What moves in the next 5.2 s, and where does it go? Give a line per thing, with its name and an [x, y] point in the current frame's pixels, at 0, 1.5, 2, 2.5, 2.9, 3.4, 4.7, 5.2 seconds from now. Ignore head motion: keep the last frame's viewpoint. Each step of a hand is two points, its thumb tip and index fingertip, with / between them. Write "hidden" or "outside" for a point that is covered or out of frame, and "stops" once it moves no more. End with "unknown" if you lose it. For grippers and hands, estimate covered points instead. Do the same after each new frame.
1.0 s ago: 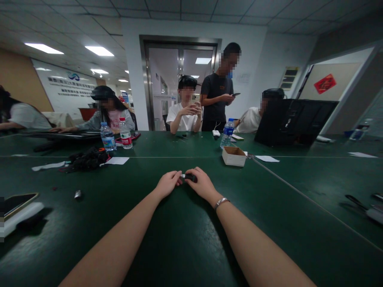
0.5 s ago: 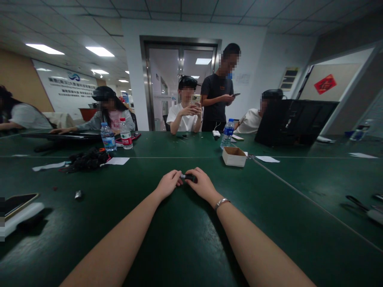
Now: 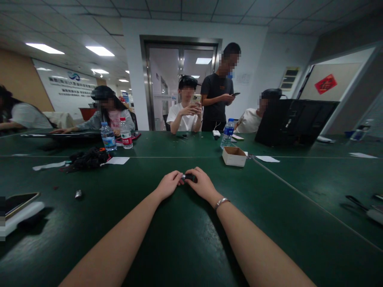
left hand: [183, 175]/[184, 178] [182, 172]/[181, 184] [183, 172]/[181, 179] [182, 172]/[180, 182] [181, 171]/[180, 183] [181, 173]/[181, 184] [76, 199]/[82, 195] unknown
right hand: [187, 180]/[186, 175] [187, 181]/[185, 176] [187, 182]/[185, 177] [186, 182]/[184, 177] [186, 182]/[184, 178] [186, 184]/[184, 179] [298, 190]/[293, 199] [309, 189]/[305, 203]

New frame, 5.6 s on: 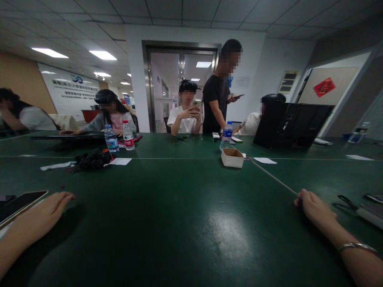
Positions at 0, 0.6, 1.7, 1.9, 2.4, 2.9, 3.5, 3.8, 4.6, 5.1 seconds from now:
black plastic mount: hidden hidden [298, 200] [298, 200] [301, 201] [299, 208] stops
right hand: [303, 190]/[298, 203] [286, 199]/[290, 201] [292, 198]/[293, 201] [290, 197]/[293, 200] [284, 193]/[298, 208] unknown

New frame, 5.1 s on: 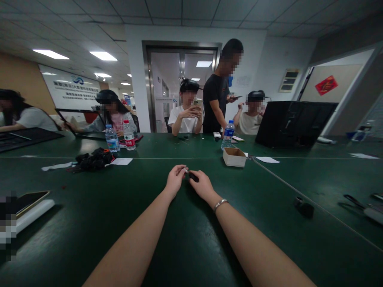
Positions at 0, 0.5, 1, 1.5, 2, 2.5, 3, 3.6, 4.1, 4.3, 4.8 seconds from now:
left hand: [186, 169]/[186, 167] [186, 172]/[187, 170] [187, 173]/[186, 174] [185, 169]/[182, 179] [182, 168]/[180, 182] [182, 169]/[181, 182] [187, 176]/[186, 172] [185, 173]/[185, 181] [185, 178]/[187, 174] [184, 172]/[185, 180] [185, 171]/[186, 175]

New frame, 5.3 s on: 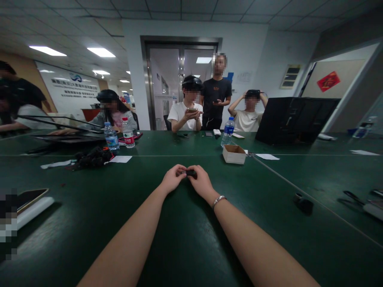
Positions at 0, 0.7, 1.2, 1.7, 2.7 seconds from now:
left hand: [185, 175]/[186, 170] [185, 174]/[185, 170] [182, 166]/[181, 178] [184, 168]/[183, 176] [182, 166]/[180, 178]

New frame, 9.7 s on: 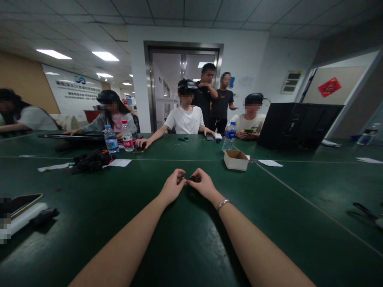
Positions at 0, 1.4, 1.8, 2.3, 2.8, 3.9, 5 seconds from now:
left hand: [185, 180]/[185, 174] [185, 178]/[185, 178] [184, 174]/[182, 183] [180, 170]/[176, 185] [182, 173]/[180, 182] [185, 177]/[182, 180] [185, 179]/[182, 176]
right hand: [189, 182]/[193, 179] [191, 183]/[187, 178] stops

